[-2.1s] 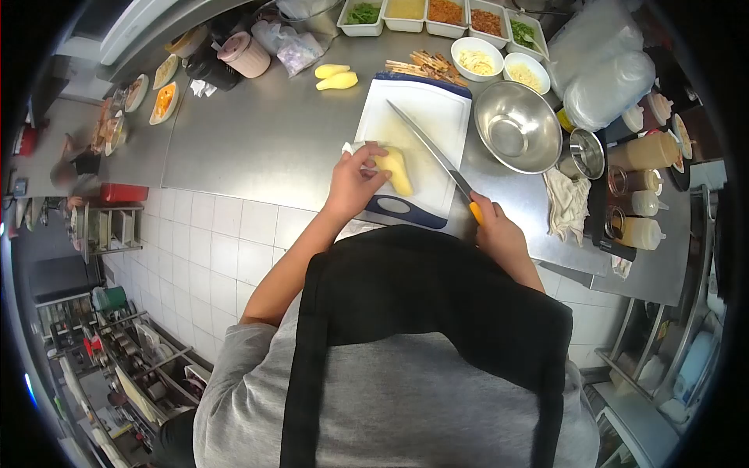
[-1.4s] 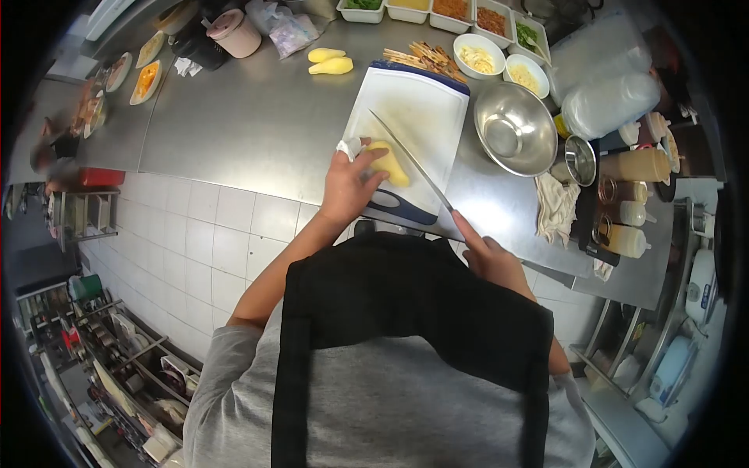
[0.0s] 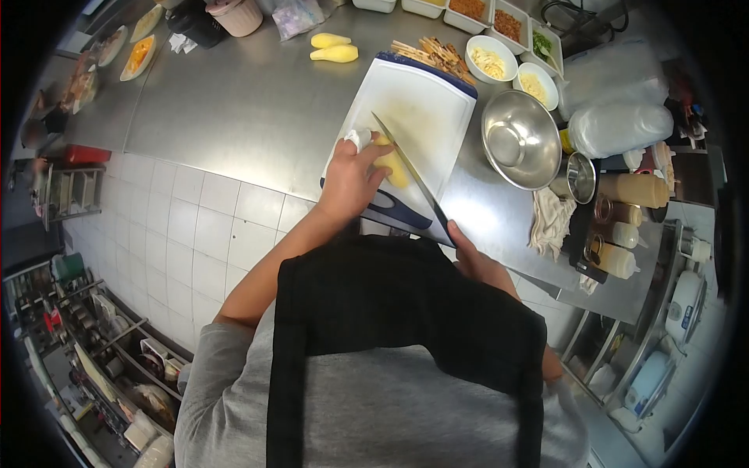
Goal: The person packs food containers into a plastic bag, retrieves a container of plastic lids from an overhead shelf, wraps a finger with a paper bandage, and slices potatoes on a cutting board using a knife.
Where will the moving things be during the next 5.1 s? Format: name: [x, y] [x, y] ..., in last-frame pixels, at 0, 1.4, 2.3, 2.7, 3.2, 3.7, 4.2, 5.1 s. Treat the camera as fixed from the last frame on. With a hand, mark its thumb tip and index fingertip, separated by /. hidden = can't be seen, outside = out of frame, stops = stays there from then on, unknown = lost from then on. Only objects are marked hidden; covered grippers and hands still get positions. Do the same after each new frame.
long knife with yellow handle: [423, 185] [460, 171] [460, 171] [458, 169] [459, 168] [465, 162] [454, 176] [460, 183]
peeled potato: [391, 164] [412, 162] [417, 161] [415, 163] [414, 145] [424, 152] [421, 147] [420, 144]
left hand: [384, 171]/[391, 148] [393, 163]/[423, 151] [407, 160]/[426, 152] [408, 157]/[419, 145] [396, 154]/[423, 136] [408, 163]/[425, 140] [414, 163]/[427, 152] [406, 161]/[426, 147]
right hand: [455, 271]/[455, 226] [472, 245]/[484, 206] [468, 243]/[481, 206] [467, 243]/[481, 204] [468, 242]/[482, 204] [479, 240]/[485, 198] [479, 265]/[479, 219] [491, 268]/[482, 221]

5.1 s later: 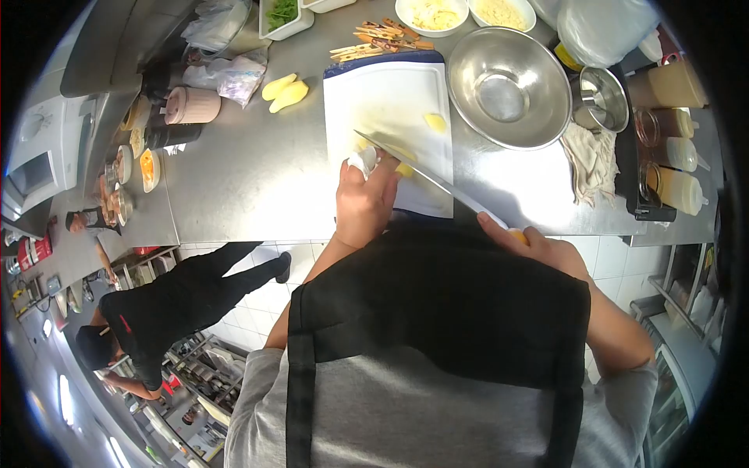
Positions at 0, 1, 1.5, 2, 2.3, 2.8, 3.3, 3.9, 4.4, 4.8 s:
long knife with yellow handle: [444, 185] [416, 160] [434, 178] [423, 170] [408, 158] [420, 171] [422, 171] [408, 154] [420, 171] [414, 163]
right hand: [510, 269]/[482, 220] [485, 225]/[458, 184] [503, 265]/[477, 215] [485, 240]/[463, 197] [478, 218]/[446, 179] [485, 249]/[462, 202] [483, 251]/[462, 204] [475, 215]/[447, 176] [485, 250]/[462, 202] [478, 238]/[453, 191]

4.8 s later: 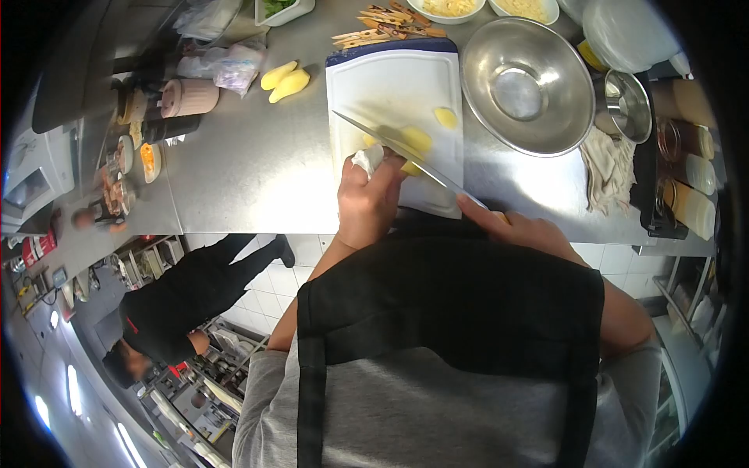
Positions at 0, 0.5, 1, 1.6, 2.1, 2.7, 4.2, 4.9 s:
long knife with yellow handle: [423, 166] [405, 151] [407, 152] [407, 154] [411, 151] [426, 178] [417, 165] [408, 151]
left hand: [397, 175]/[402, 160] [387, 180]/[396, 156] [393, 185]/[392, 174] [388, 187]/[392, 169] [382, 185]/[385, 168] [389, 171]/[396, 163] [388, 168]/[398, 159] [388, 166]/[396, 157]
right hand: [487, 250]/[464, 199] [480, 218]/[451, 179] [461, 207]/[434, 173] [458, 207]/[432, 171] [477, 215]/[454, 175] [505, 261]/[474, 216] [488, 247]/[460, 198] [477, 220]/[450, 177]

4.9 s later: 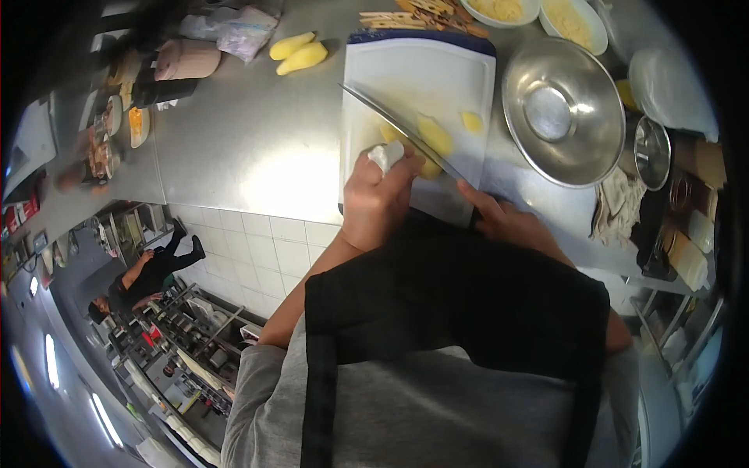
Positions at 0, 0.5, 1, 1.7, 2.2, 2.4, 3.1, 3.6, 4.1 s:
long knife with yellow handle: [426, 151] [426, 149] [423, 147] [428, 169] [430, 187] [416, 173] [421, 148] [382, 194] [413, 145]
left hand: [408, 168]/[420, 161] [406, 172]/[416, 164] [401, 181]/[413, 164] [399, 177]/[409, 161] [406, 184]/[410, 167] [379, 211]/[363, 190] [330, 260]/[325, 258] [357, 266]/[346, 263] [348, 292]/[342, 281]
right hand: [485, 234]/[466, 186] [479, 227]/[464, 182] [474, 214]/[454, 173] [476, 229]/[464, 190] [486, 249]/[466, 203] [477, 240]/[465, 197] [486, 221]/[466, 175] [431, 257]/[437, 221] [487, 212]/[463, 175]

